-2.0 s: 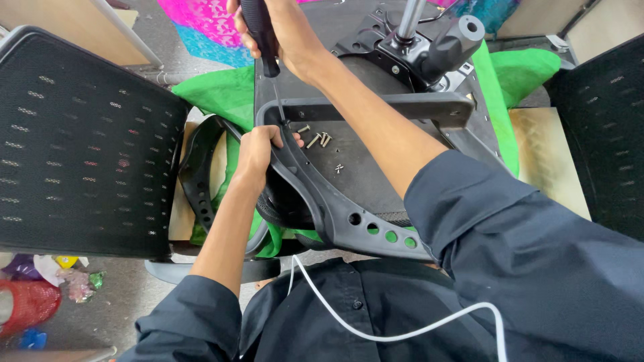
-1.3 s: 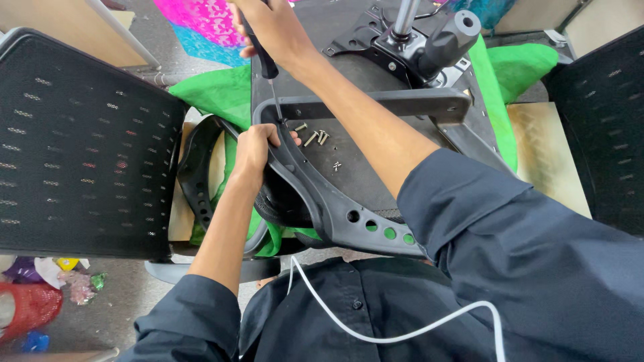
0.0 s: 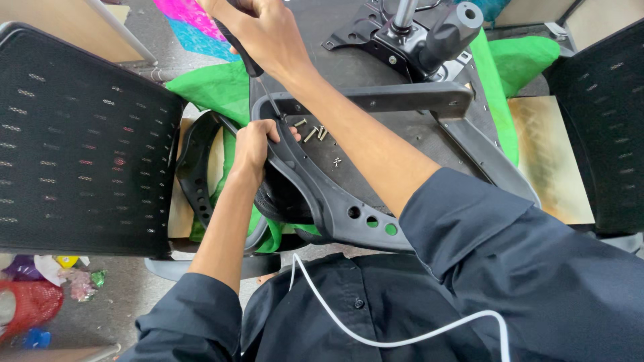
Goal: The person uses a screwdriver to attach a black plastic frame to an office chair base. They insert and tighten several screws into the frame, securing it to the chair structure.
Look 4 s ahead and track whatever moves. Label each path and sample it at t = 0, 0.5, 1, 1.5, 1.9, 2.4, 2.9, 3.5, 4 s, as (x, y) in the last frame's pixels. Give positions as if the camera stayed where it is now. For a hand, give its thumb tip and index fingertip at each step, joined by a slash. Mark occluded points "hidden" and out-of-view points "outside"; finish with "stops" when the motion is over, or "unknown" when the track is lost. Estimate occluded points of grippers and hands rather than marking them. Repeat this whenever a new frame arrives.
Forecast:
black-handled screwdriver: (249, 59) (252, 65) (253, 62) (249, 59) (256, 52) (255, 47) (267, 55) (256, 56) (326, 73)
right hand: (210, 5)/(223, 27) (207, 9)/(217, 42) outside/(234, 38) outside/(220, 26) outside/(230, 27) outside/(226, 3) outside/(238, 23) outside/(229, 27) (319, 58)/(331, 50)

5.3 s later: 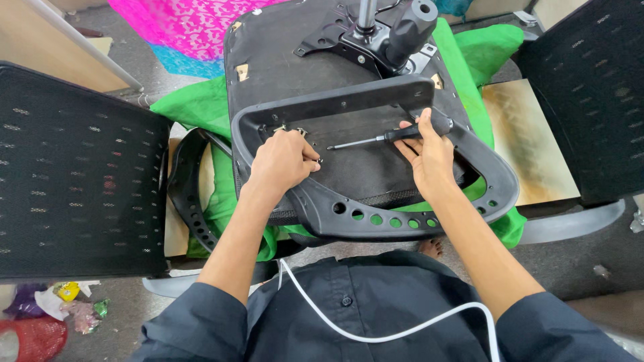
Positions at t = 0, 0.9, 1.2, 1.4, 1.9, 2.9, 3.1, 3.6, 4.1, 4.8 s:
black-handled screwdriver: (392, 136) (399, 134) (411, 130) (409, 124) (393, 122) (390, 125) (389, 125) (387, 122) (379, 121) (300, 100)
small metal screw: hidden (320, 155) (315, 147) (318, 150) (310, 153) (306, 156) (305, 159) (307, 162) (297, 159) (280, 161)
left hand: (314, 168)/(315, 158) (319, 153)/(318, 150) (313, 152)/(312, 143) (314, 154)/(312, 137) (308, 159)/(295, 121) (300, 162)/(289, 124) (300, 163)/(287, 125) (301, 167)/(289, 123) (296, 165)/(275, 116) (257, 163)/(265, 147)
right hand: (428, 111)/(417, 121) (438, 111)/(425, 123) (462, 103)/(446, 115) (464, 95)/(447, 106) (437, 89)/(421, 97) (434, 89)/(420, 100) (430, 91)/(418, 95) (418, 101)/(418, 88) (412, 104)/(410, 88) (284, 86)/(304, 66)

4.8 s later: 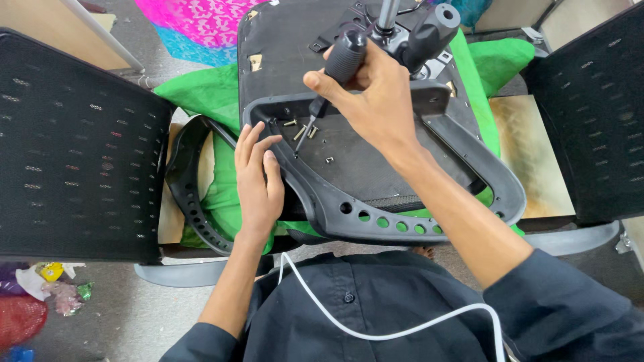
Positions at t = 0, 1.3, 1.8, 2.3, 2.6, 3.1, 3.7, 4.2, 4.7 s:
black-handled screwdriver: (324, 96) (305, 95) (290, 99) (288, 104) (301, 108) (315, 111) (310, 113) (306, 104) (303, 110)
left hand: (269, 155)/(278, 139) (266, 156)/(278, 146) (266, 156)/(278, 146) (267, 155)/(274, 143) (283, 154)/(294, 150) (286, 137)/(286, 135) (275, 153)/(266, 160) (273, 153)/(277, 155) (279, 140)/(289, 146)
right hand: (310, 79)/(332, 60) (276, 88)/(306, 67) (277, 121)/(283, 77) (282, 126)/(276, 91) (295, 129)/(289, 98) (308, 132)/(301, 103) (299, 134)/(297, 105) (296, 126)/(293, 94) (295, 131)/(289, 96)

